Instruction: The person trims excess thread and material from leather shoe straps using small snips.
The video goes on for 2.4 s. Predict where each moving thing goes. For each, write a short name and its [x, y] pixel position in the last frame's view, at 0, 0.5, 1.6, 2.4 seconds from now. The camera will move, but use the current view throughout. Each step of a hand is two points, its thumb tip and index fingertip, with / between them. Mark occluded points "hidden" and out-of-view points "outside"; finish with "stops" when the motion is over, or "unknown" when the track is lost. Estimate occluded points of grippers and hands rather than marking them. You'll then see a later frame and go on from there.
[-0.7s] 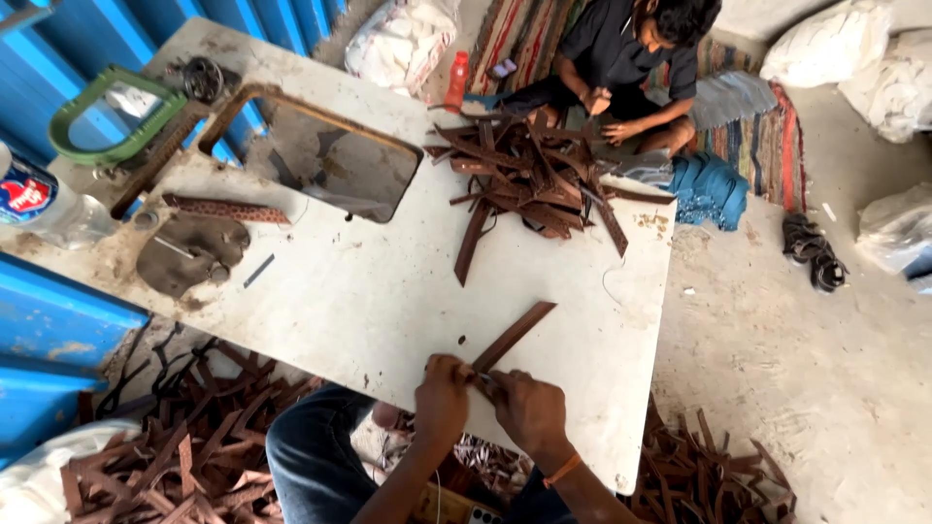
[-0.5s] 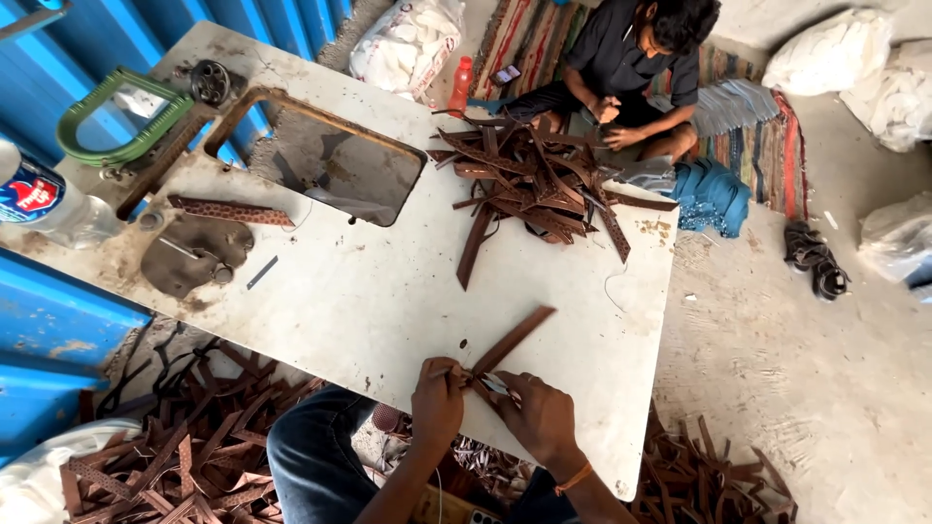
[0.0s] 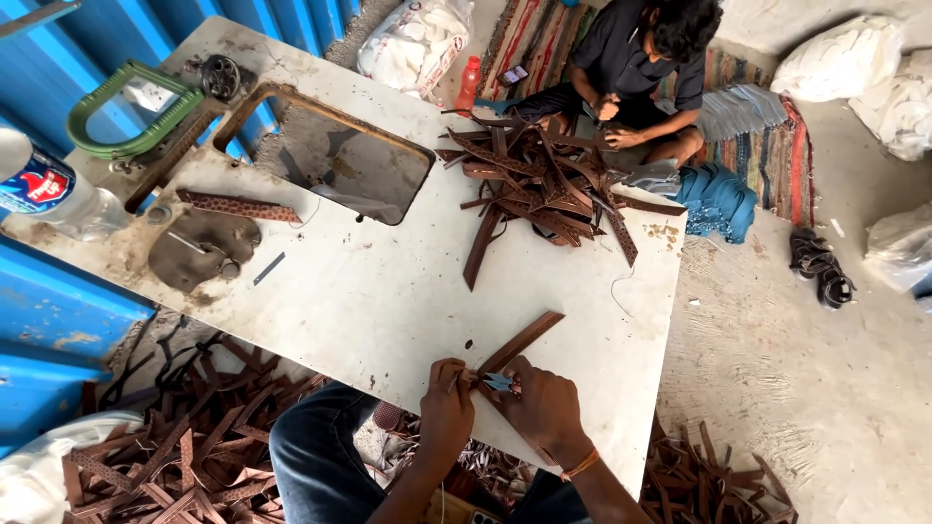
small thread snips: [497, 381] [492, 381] [492, 386] [541, 416]
brown leather strap: [513, 419] [512, 421] [503, 436] [409, 374]
left hand: [465, 372]/[466, 374] [465, 371]/[467, 372] [460, 362]/[459, 361] [400, 385]/[409, 381]
right hand: [496, 393]/[512, 374] [490, 392]/[504, 375] [502, 396]/[503, 381] [539, 415]/[532, 415]

